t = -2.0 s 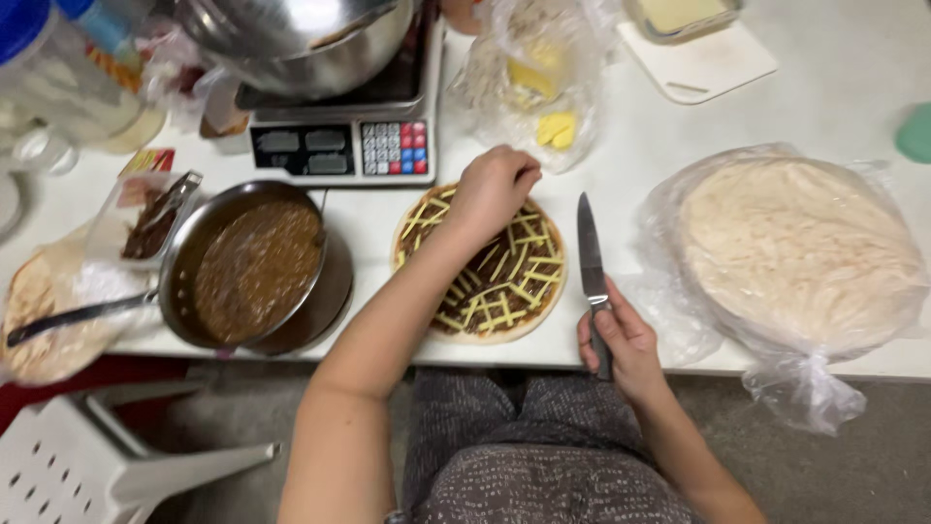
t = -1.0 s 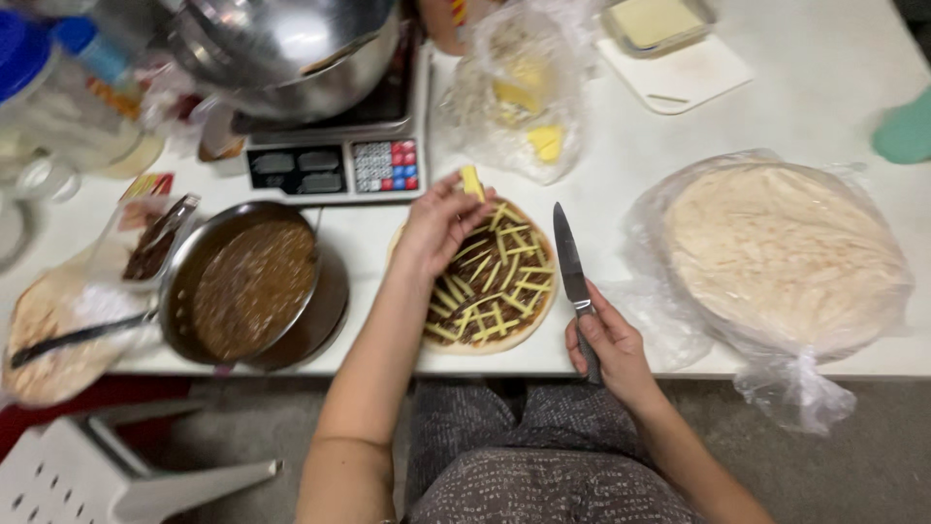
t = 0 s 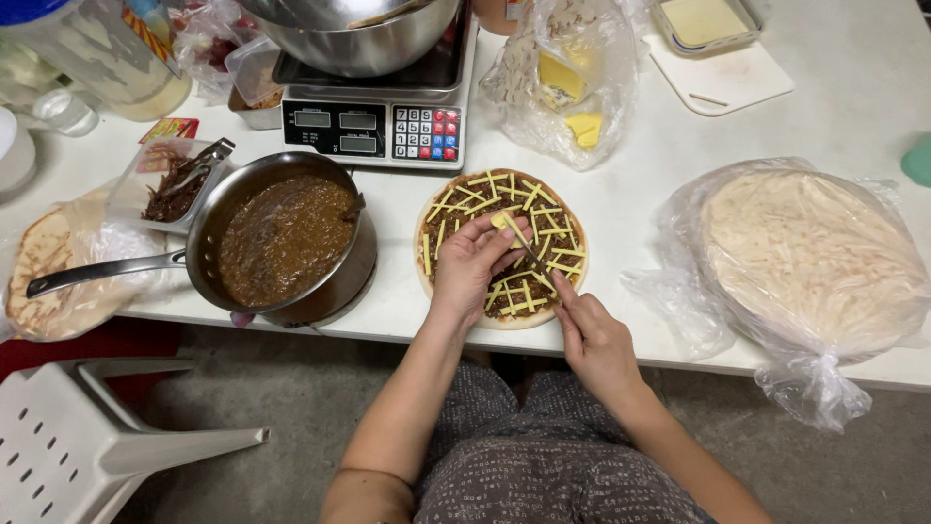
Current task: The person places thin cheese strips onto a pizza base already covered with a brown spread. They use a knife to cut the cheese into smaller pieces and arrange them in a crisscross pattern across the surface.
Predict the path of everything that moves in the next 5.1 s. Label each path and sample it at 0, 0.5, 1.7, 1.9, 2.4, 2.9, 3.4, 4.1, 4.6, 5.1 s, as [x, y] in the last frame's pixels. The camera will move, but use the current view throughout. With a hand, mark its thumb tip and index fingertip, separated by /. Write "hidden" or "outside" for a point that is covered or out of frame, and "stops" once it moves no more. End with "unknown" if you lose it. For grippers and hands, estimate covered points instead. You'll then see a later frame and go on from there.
kitchen knife with dark handle: [541, 269] [651, 264] [526, 308] [528, 302] [524, 304] [523, 298] [536, 330] [590, 307] [556, 304] [530, 297]
small yellow cheese chunk: [502, 223] [560, 143] [585, 129] stops
thin yellow cheese slice: hidden [629, 203] [469, 266] [476, 269] [482, 268] [482, 267] [482, 291] [461, 219] [467, 253] [488, 258]
left hand: [509, 229]/[512, 214] [575, 144]/[572, 138] [459, 266]/[467, 247] [468, 268]/[475, 247] [480, 268]/[481, 246] [482, 269]/[483, 248] [489, 290]/[490, 275] [453, 223]/[463, 214] [465, 246]/[473, 230] [489, 261]/[488, 236]
right hand: [557, 310]/[553, 272] [649, 301]/[659, 260] [550, 342]/[534, 303] [546, 341]/[538, 296] [542, 343]/[530, 303] [545, 333]/[529, 299] [561, 356]/[541, 323] [609, 336]/[594, 301] [576, 341]/[565, 300] [548, 334]/[540, 293]

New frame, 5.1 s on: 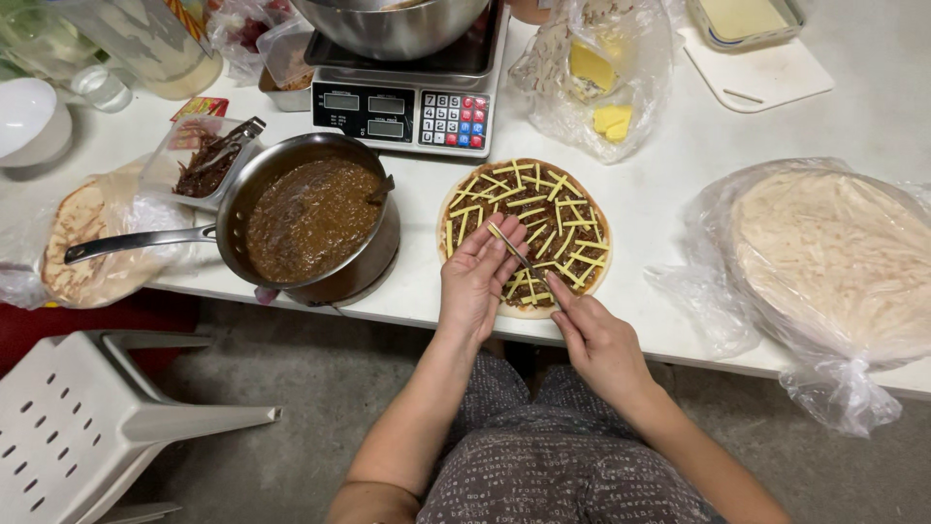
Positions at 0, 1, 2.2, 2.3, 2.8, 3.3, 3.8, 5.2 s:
kitchen knife with dark handle: [538, 278] [571, 267] [534, 292] [533, 291] [584, 268] [606, 258] [673, 249] [575, 275]
small yellow cheese chunk: [607, 118] [607, 118] [607, 118] [607, 118] [607, 118] [607, 118] [607, 118] [532, 226]
thin yellow cheese slice: [499, 237] [479, 216] [477, 225] [478, 224] [467, 233] [476, 208] hidden hidden
left hand: [500, 240]/[501, 217] [480, 228]/[487, 211] [480, 242]/[490, 221] [481, 244]/[491, 227] [463, 237]/[464, 231] [466, 222]/[476, 212] [605, 128]/[613, 122] [532, 224]/[540, 210]
right hand: [554, 316]/[548, 274] [580, 304]/[579, 264] [557, 321]/[537, 285] [556, 319]/[535, 285] [601, 299]/[590, 263] [619, 288]/[609, 254] [665, 280]/[676, 242] [583, 313]/[581, 271]

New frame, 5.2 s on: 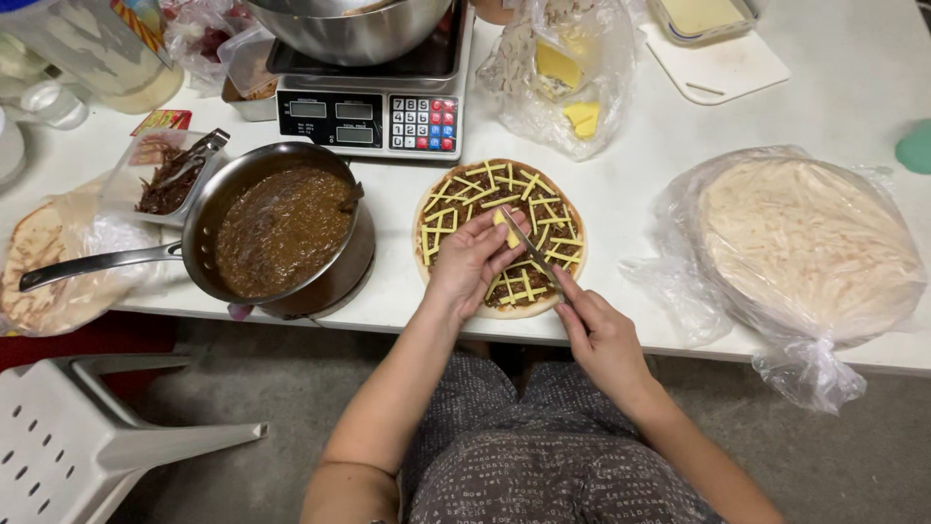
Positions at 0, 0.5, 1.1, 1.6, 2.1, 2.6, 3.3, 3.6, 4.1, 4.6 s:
kitchen knife with dark handle: [548, 272] [545, 269] [583, 251] [636, 257] [533, 309] [500, 307] [498, 302] [495, 301] [496, 331] [554, 291]
small yellow cheese chunk: [505, 226] [507, 221] [547, 202] [584, 112] [577, 116] stops
thin yellow cheese slice: hidden hidden hidden [613, 200] [479, 250] [443, 286] [459, 277] [457, 277] [440, 297] [434, 254]
left hand: [504, 224]/[511, 209] [509, 227]/[513, 205] [548, 203]/[555, 188] [600, 92]/[577, 79] [477, 255]/[493, 234] [431, 288]/[442, 266] [456, 279]/[459, 260] [453, 279]/[457, 258] [444, 295]/[447, 285] [444, 261]/[440, 249]
right hand: [558, 309]/[554, 268] [557, 311]/[553, 271] [593, 286]/[589, 249] [637, 295]/[646, 255] [555, 331]/[532, 301] [519, 338]/[506, 293] [519, 337]/[500, 299] [520, 332]/[499, 299] [518, 351]/[497, 323] [572, 320]/[555, 286]

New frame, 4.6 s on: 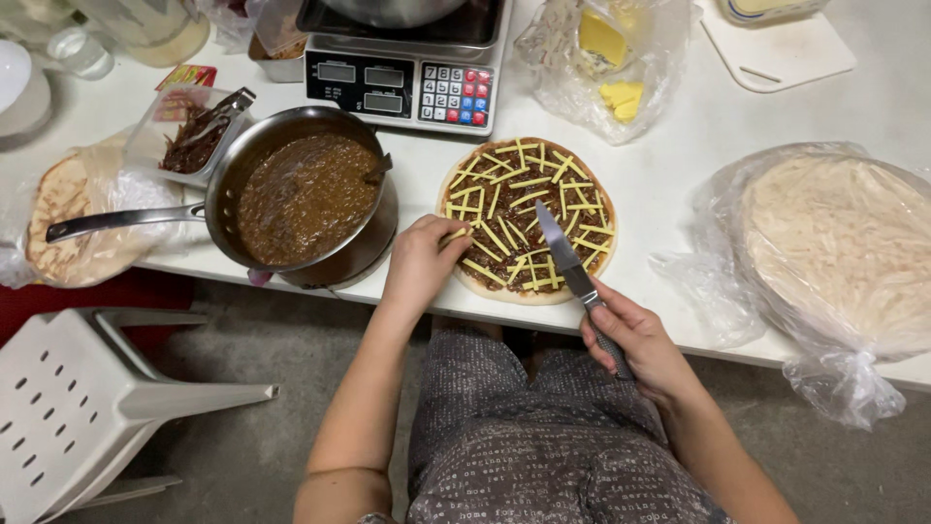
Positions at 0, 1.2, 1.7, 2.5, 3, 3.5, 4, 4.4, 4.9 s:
kitchen knife with dark handle: [579, 281] [534, 272] [536, 268] [544, 285] [585, 268] [601, 264] [555, 264] stops
thin yellow cheese slice: [457, 234] [495, 233] [500, 231] [474, 238] [482, 249] [477, 229] [511, 225] [519, 227] [520, 230]
left hand: [466, 241]/[463, 229] [492, 233]/[497, 210] [496, 232]/[504, 212] [477, 238]/[482, 225] [492, 253]/[488, 245] [489, 235]/[489, 227] [508, 226]/[514, 202] [515, 229]/[517, 209] [519, 234]/[522, 215]
right hand: [596, 313]/[580, 276] [548, 311]/[541, 270] [551, 307]/[541, 268] [566, 312]/[547, 275] [603, 299]/[586, 265] [616, 298]/[602, 261] [569, 310]/[569, 265] stops

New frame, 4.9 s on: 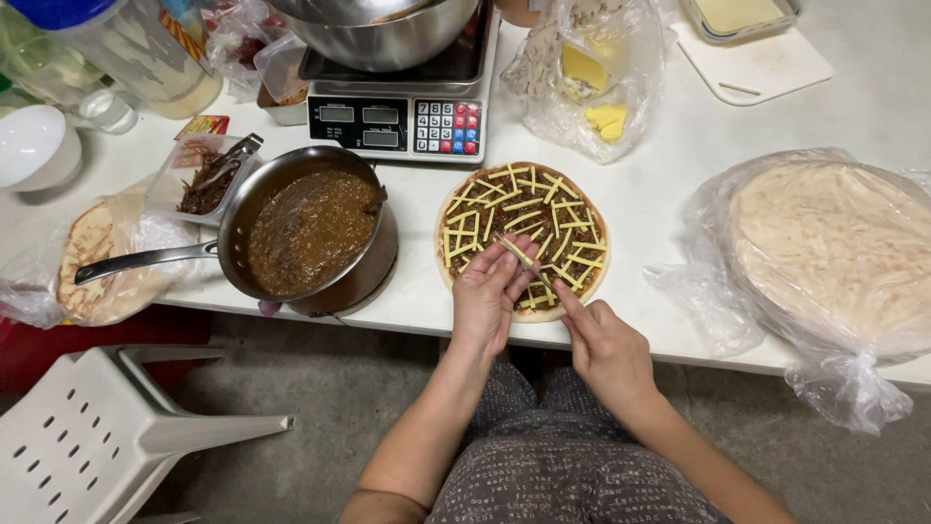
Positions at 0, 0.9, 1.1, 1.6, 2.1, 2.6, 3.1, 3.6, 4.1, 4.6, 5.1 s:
kitchen knife with dark handle: [547, 281] [613, 259] [614, 258] [573, 291] [625, 266] [641, 259] [646, 258] [645, 257] [648, 256] [612, 262] [553, 276]
small yellow cheese chunk: [602, 118] [602, 118] [602, 118] [602, 118] [602, 118] [602, 118] [602, 118] [612, 113] [599, 112] [524, 217] [510, 237]
thin yellow cheese slice: [514, 250] [509, 196] [512, 196] hidden hidden hidden hidden hidden hidden hidden hidden
left hand: [512, 254]/[516, 236] [490, 201]/[507, 194] [490, 198]/[510, 191] [531, 243]/[541, 227] [526, 203]/[524, 194] [527, 183]/[521, 183] [592, 109]/[594, 101] [600, 132]/[613, 109] [602, 116]/[601, 105] [521, 216]/[526, 203] [512, 244]/[518, 226]
right hand: [566, 322]/[556, 285] [621, 295]/[617, 258] [621, 296]/[618, 259] [596, 321]/[575, 288] [640, 298]/[627, 267] [656, 290]/[640, 259] [656, 291]/[646, 257] [657, 291]/[646, 254] [660, 289]/[647, 255] [619, 299]/[618, 261] [569, 317]/[563, 275]

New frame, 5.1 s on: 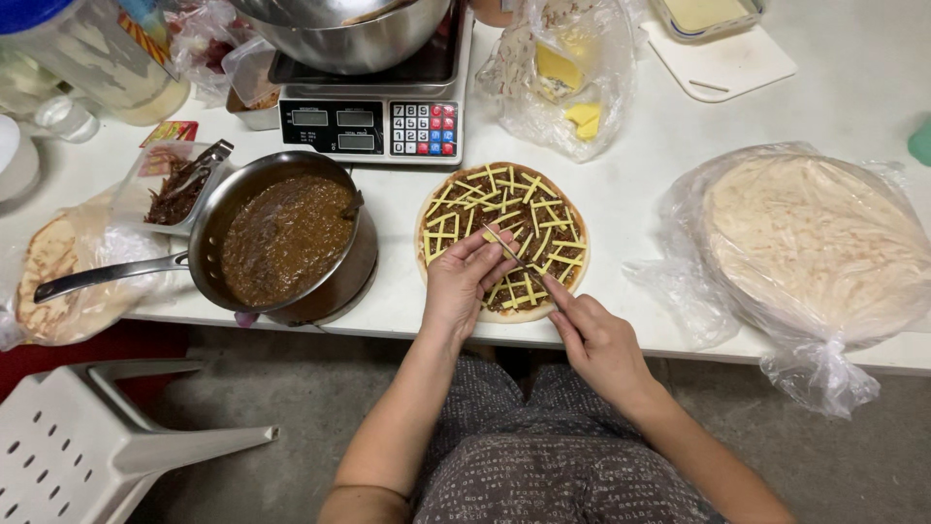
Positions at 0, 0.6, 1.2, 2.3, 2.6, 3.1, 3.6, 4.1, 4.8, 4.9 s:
kitchen knife with dark handle: [535, 277] [531, 274] [540, 306] [562, 277] [546, 272] [542, 271] [543, 264] [522, 315] [557, 288] [576, 279]
small yellow cheese chunk: [492, 239] [489, 249] [489, 264] [493, 224] [503, 228] [504, 228] [494, 232] [462, 271] [475, 255] [471, 244]
left hand: [495, 246]/[500, 227] [491, 255]/[495, 237] [493, 262]/[495, 249] [493, 222]/[500, 207] [502, 231]/[505, 211] [504, 232]/[509, 215] [493, 235]/[499, 218] [470, 274]/[473, 261] [476, 256]/[482, 250] [473, 244]/[477, 239]
right hand: [553, 317]/[546, 275] [549, 319]/[540, 280] [566, 329]/[543, 302] [577, 314]/[571, 272] [559, 311]/[554, 268] [557, 309]/[551, 271] [560, 303]/[552, 265] [548, 337]/[523, 313] [581, 318]/[561, 289] [596, 306]/[579, 276]

